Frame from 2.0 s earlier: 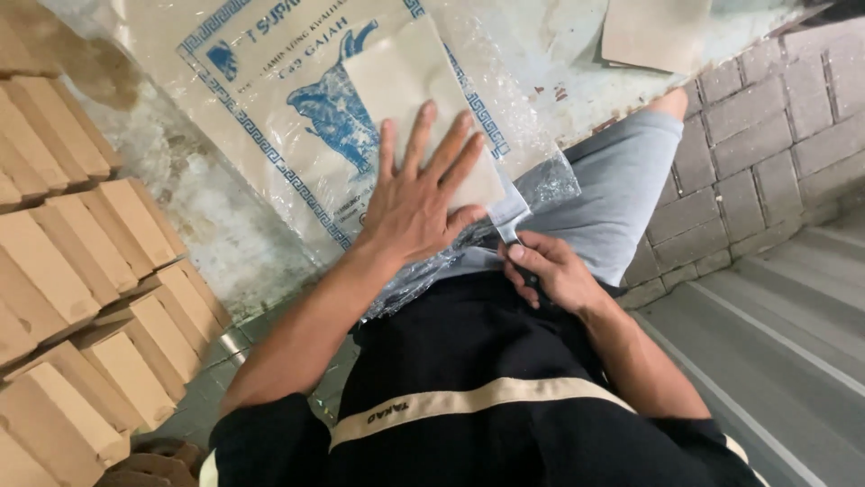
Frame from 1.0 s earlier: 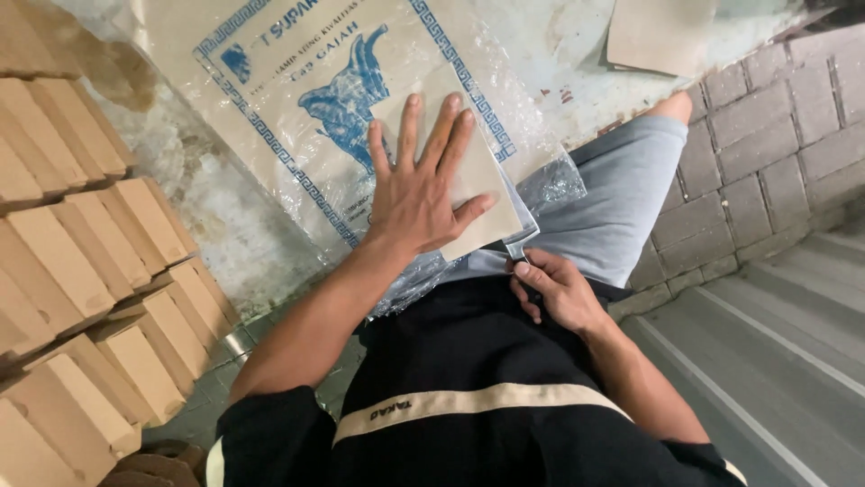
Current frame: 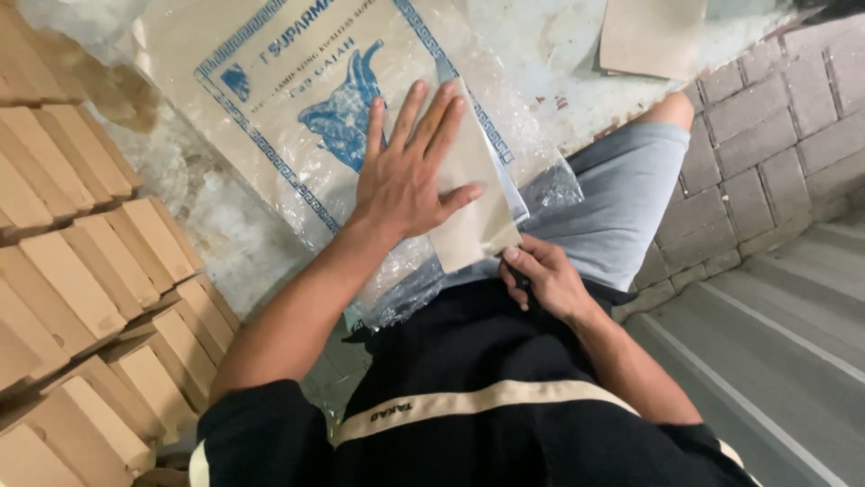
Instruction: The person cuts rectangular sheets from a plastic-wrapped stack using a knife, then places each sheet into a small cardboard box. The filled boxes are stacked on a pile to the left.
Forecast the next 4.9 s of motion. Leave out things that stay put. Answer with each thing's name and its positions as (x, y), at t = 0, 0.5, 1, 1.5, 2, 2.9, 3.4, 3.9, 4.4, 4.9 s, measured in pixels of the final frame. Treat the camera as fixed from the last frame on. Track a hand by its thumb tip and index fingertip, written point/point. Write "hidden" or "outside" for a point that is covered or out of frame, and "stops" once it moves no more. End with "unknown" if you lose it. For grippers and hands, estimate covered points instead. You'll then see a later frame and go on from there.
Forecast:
black-handled chef's knife: (515, 210) (578, 141) (574, 40) (525, 14) stops
beige paper sheet: (465, 183) (462, 183) (457, 174) (447, 162) (682, 10) hidden hidden hidden outside outside
small brown cardboard box: hidden hidden hidden hidden hidden hidden hidden hidden (415, 139) (377, 118)
left hand: (484, 187)/(460, 98) (484, 186)/(465, 99) (431, 161)/(415, 57) (397, 122)/(401, 108) outside (345, 168)/(303, 128) (323, 158)/(282, 124) (336, 168)/(293, 131) (450, 206)/(432, 147) outside/(280, 16)
right hand: (506, 247)/(505, 264) (560, 207)/(545, 215) (606, 128)/(624, 70) (548, 108)/(567, 56) (704, 25)/outside unknown

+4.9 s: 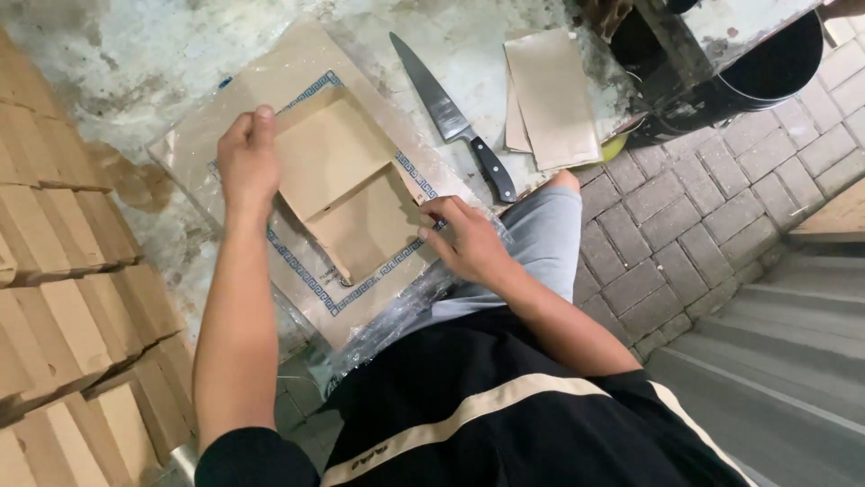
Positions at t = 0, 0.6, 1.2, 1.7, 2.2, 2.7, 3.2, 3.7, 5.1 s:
beige paper sheet: (554, 97) (548, 88) (366, 232) (363, 236) (365, 236) (363, 233) hidden hidden hidden
small brown cardboard box: (349, 187) (339, 191) (339, 191) (339, 191) (343, 191) (330, 196) (370, 232) (355, 238) outside
left hand: (270, 114)/(280, 126) (256, 155)/(238, 150) (329, 248)/(310, 176) (319, 263)/(299, 238) (380, 309)/(348, 289) (278, 216)/(237, 205) (313, 278)/(329, 245) (371, 289)/(360, 268) (307, 307)/(279, 286)
right hand: (419, 233)/(420, 209) (537, 151)/(545, 148) (427, 222)/(444, 229) (418, 244)/(435, 233) (426, 269)/(427, 226) (440, 255)/(438, 193) (426, 245)/(444, 193) (423, 256)/(420, 217) outside

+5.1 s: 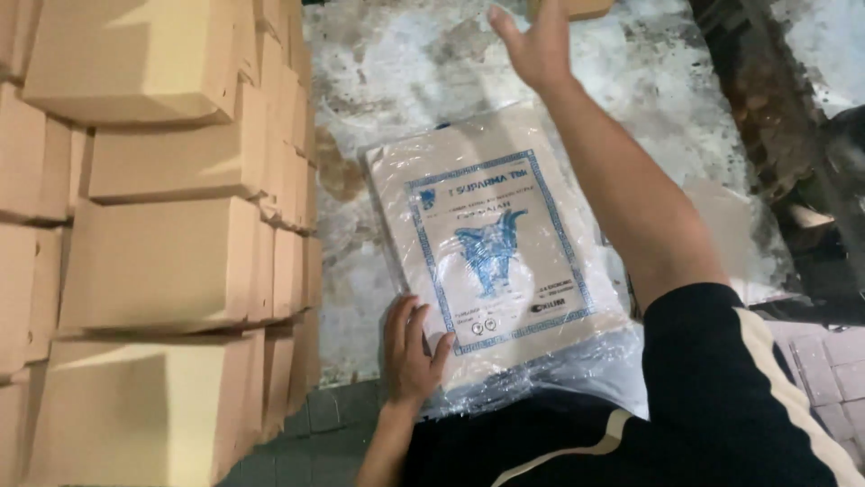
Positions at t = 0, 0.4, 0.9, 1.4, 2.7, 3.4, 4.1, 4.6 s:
beige paper sheet: (723, 237) (723, 237) (723, 237) (723, 237) (741, 252) (548, 287) (521, 304) (528, 304)
small brown cardboard box: hidden outside outside (574, 286) (530, 260) (530, 260) (518, 266) (517, 265)
left hand: (454, 338)/(432, 308) (456, 321)/(437, 297) (457, 325)/(433, 294) (537, 337)/(538, 303) (505, 283)/(500, 261) (493, 313)/(500, 321) (484, 344)/(483, 345) (456, 257)/(428, 248)
right hand: (493, 15)/outside outside (585, 27)/outside (562, 327)/(592, 299) (767, 287)/(764, 294) (615, 270)/(606, 284) (578, 297)/(573, 302) (595, 341)/(604, 280)

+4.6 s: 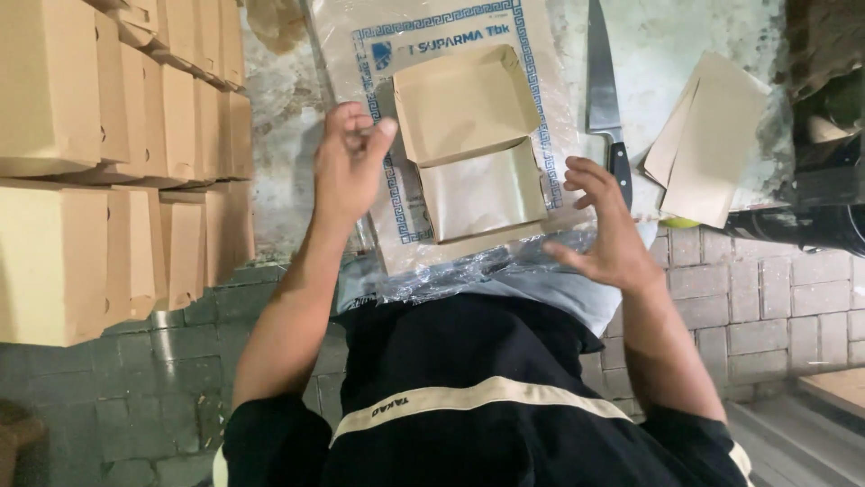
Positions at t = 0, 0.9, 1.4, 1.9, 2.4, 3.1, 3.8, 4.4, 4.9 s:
beige paper sheet: (716, 142) (716, 142) (716, 142) (716, 142) (716, 142) (716, 142) (729, 143) (794, 180) (497, 196)
small brown cardboard box: (470, 146) (475, 191) (364, 76) outside hidden hidden hidden hidden hidden
small brown cardboard box: hidden hidden outside outside outside outside outside (496, 150) (495, 149)
left hand: (395, 127)/(368, 117) (449, 252)/(439, 188) (283, 289)/(228, 224) (356, 273)/(350, 237) (493, 3)/outside outside outside (461, 58)/(459, 69) (465, 269)/(475, 215)
right hand: (547, 239)/(567, 170) (538, 235)/(548, 183) (451, 81)/(457, 58) outside/(154, 24) (671, 205)/(700, 186) (658, 294)/(661, 284) (681, 208)/(686, 205) (729, 254)/(756, 260) (534, 232)/(520, 237)

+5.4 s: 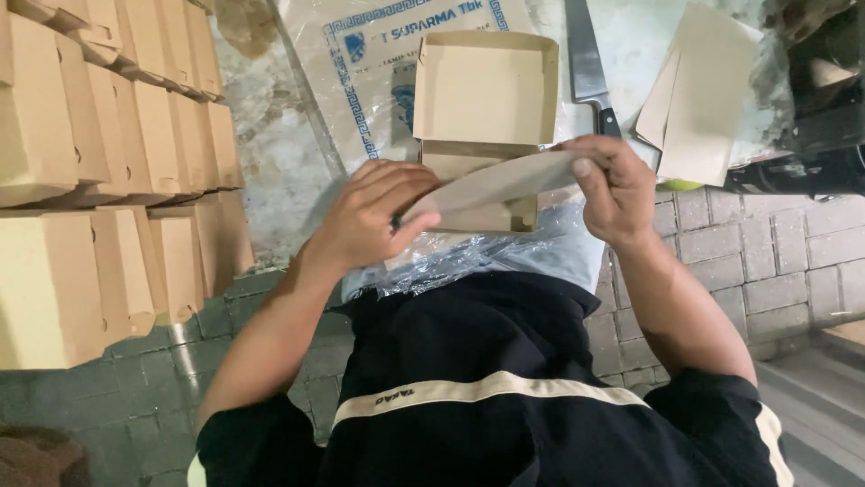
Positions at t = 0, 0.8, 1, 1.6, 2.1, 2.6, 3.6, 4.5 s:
beige paper sheet: (493, 183) (477, 180) (478, 192) (478, 191) hidden hidden hidden hidden
small brown cardboard box: (482, 135) (487, 132) (486, 140) (479, 136) (484, 182) (482, 186) (36, 209) hidden
left hand: (444, 229)/(442, 192) (451, 224)/(443, 192) (441, 258)/(417, 225) (434, 96)/(389, 54) (410, 218)/(461, 194) (456, 238)/(460, 205) (125, 344)/(78, 348) outside
right hand: (579, 162)/(569, 148) (503, 217)/(522, 202) (510, 234)/(531, 211) (519, 254)/(551, 200) (537, 214)/(585, 164) (518, 216)/(559, 170) (193, 228)/(222, 191) (664, 160)/(736, 131)

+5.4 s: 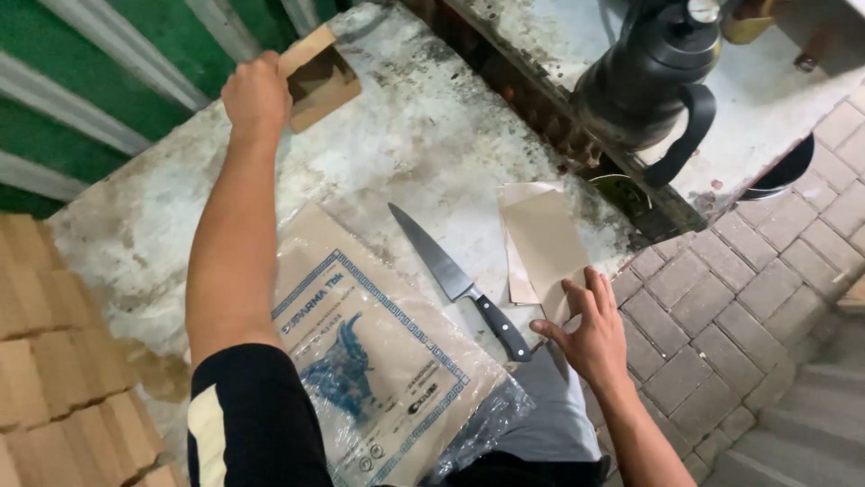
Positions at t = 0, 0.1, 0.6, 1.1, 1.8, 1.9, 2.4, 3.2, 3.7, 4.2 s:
beige paper sheet: (549, 249) (549, 249) (544, 243) (578, 260) (449, 410) (442, 419) (392, 408) (387, 413) (377, 433) hidden
small brown cardboard box: (316, 78) (298, 74) (339, 301) (344, 421) (337, 400) (337, 400) (337, 400) (352, 381) (340, 402) (380, 421)
left hand: (270, 75)/(268, 68) (241, 56)/(236, 55) (240, 254)/(236, 277) (281, 405)/(266, 370) (384, 455)/(353, 403) (392, 461)/(358, 413) (348, 441)/(303, 433) (414, 486)/(383, 460) (273, 420)/(242, 392) (349, 480)/(367, 460)
right hand: (534, 329)/(567, 283) (535, 328)/(567, 282) (578, 294)/(583, 280) (597, 289)/(602, 287) (468, 356)/(474, 366) (467, 350)/(473, 357) (416, 367)/(434, 334) (413, 411)/(423, 390) (419, 431)/(408, 390) (441, 419)/(452, 367)

